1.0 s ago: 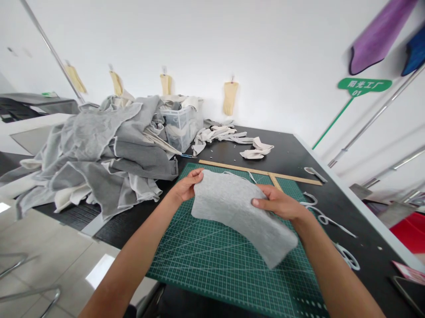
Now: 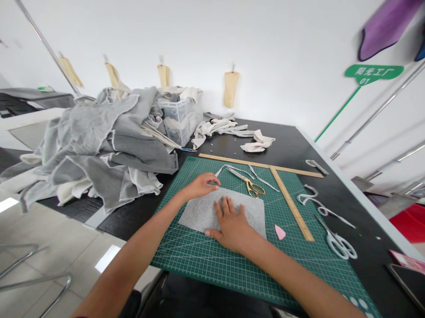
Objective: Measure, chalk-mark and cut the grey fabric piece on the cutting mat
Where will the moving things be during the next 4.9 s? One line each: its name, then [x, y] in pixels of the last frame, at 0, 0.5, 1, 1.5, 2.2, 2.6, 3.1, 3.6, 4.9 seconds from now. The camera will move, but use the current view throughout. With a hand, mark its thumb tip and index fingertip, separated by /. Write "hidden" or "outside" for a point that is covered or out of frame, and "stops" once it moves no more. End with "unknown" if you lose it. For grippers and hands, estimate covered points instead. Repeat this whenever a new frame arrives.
short wooden ruler: [290, 201] [290, 201] [290, 201] [280, 196] [263, 187] [265, 188] [244, 187] [225, 192] [214, 188]
left hand: [219, 188]/[220, 187] [223, 208]/[228, 197] [221, 196]/[221, 190] [230, 207]/[235, 189] [236, 234]/[245, 204] [239, 239]/[246, 204] [243, 218]/[242, 199] [228, 198]/[229, 192] [229, 197]/[231, 187]
right hand: [204, 230]/[217, 203] [253, 190]/[254, 191] [284, 191]/[283, 190] unknown

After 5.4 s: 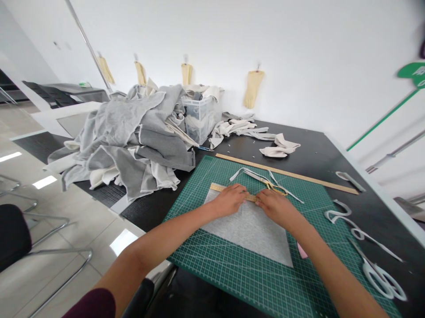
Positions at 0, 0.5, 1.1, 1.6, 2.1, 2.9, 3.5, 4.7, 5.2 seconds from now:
pink tailor's chalk: [302, 252] [302, 252] [302, 252] [302, 252] [305, 252] [305, 249] [306, 247] [262, 196] [265, 193]

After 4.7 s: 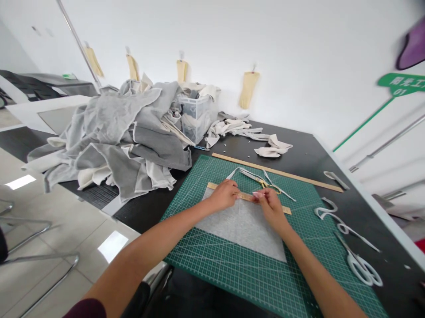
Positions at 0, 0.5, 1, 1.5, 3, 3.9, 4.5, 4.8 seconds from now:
pink tailor's chalk: [258, 194] [260, 192] [265, 190] [265, 190] [257, 188] [260, 187] [274, 188] [273, 189]
left hand: [239, 196]/[239, 198] [240, 197]/[241, 199] [239, 198]/[240, 198] [240, 198]/[241, 198] [240, 198]/[237, 200] [239, 197]/[238, 200] [238, 198]/[237, 201] [254, 215]/[252, 189]
right hand: [257, 192]/[258, 195] [261, 191]/[262, 193] [261, 189]/[266, 189] [261, 186]/[266, 188] [256, 188]/[256, 189] [260, 184]/[261, 187] [271, 184]/[274, 188] [270, 184]/[272, 188]

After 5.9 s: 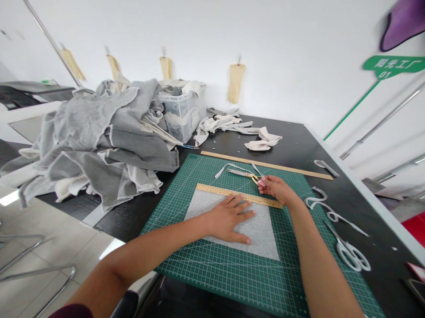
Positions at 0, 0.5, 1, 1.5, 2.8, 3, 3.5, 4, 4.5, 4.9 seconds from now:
short wooden ruler: [238, 195] [238, 195] [238, 195] [238, 195] [236, 196] [235, 196] [235, 204] [235, 210] [232, 216] [233, 231]
pink tailor's chalk: [262, 183] [261, 182] [259, 182] [243, 183] [252, 193] [252, 194] [249, 201] [247, 207] [245, 209] [242, 209]
right hand: [258, 179]/[261, 182] [257, 179]/[260, 183] [255, 177]/[258, 179] [240, 184]/[242, 189] [244, 198]/[246, 196] [246, 201]/[249, 199] [241, 207]/[244, 204] [245, 218]/[245, 215] [244, 224]/[241, 217] [235, 218]/[242, 219]

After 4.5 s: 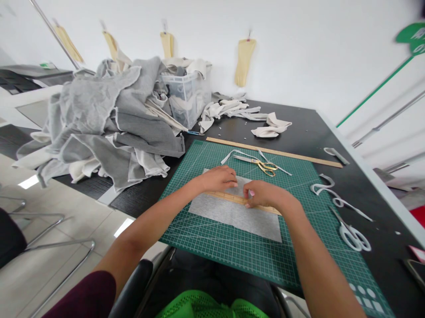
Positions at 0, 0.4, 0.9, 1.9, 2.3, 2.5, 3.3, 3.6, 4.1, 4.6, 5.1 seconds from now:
short wooden ruler: [238, 200] [239, 212] [240, 213] [238, 216] [238, 216] [238, 216] [239, 217] [240, 216] [240, 215] [240, 217] [239, 220]
pink tailor's chalk: [251, 193] [248, 193] [258, 182] [278, 185] stops
left hand: [237, 187]/[236, 186] [232, 211]/[246, 179] [231, 211]/[246, 182] [236, 217]/[251, 201] [234, 218]/[247, 213] [233, 218]/[247, 213] [235, 226]/[248, 214] [233, 222]/[246, 214] [232, 221]/[248, 213] [237, 219]/[244, 218] [235, 222]/[241, 221]
right hand: [249, 206]/[247, 201] [241, 201]/[248, 203] [249, 191]/[257, 188] [266, 194]/[276, 190] stops

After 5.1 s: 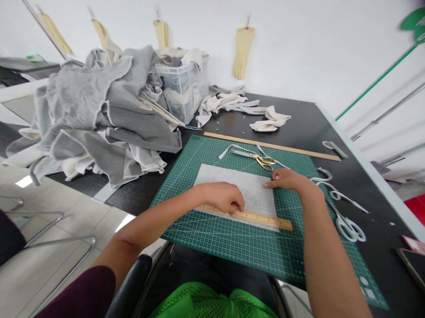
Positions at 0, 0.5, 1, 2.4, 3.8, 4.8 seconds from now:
pink tailor's chalk: [277, 177] [277, 177] hidden [236, 199] [234, 202] [234, 205]
left hand: [233, 216]/[240, 215] [233, 216]/[240, 216] [233, 217]/[241, 216] [228, 190]/[231, 185] [230, 186]/[235, 183] [232, 190]/[242, 178]

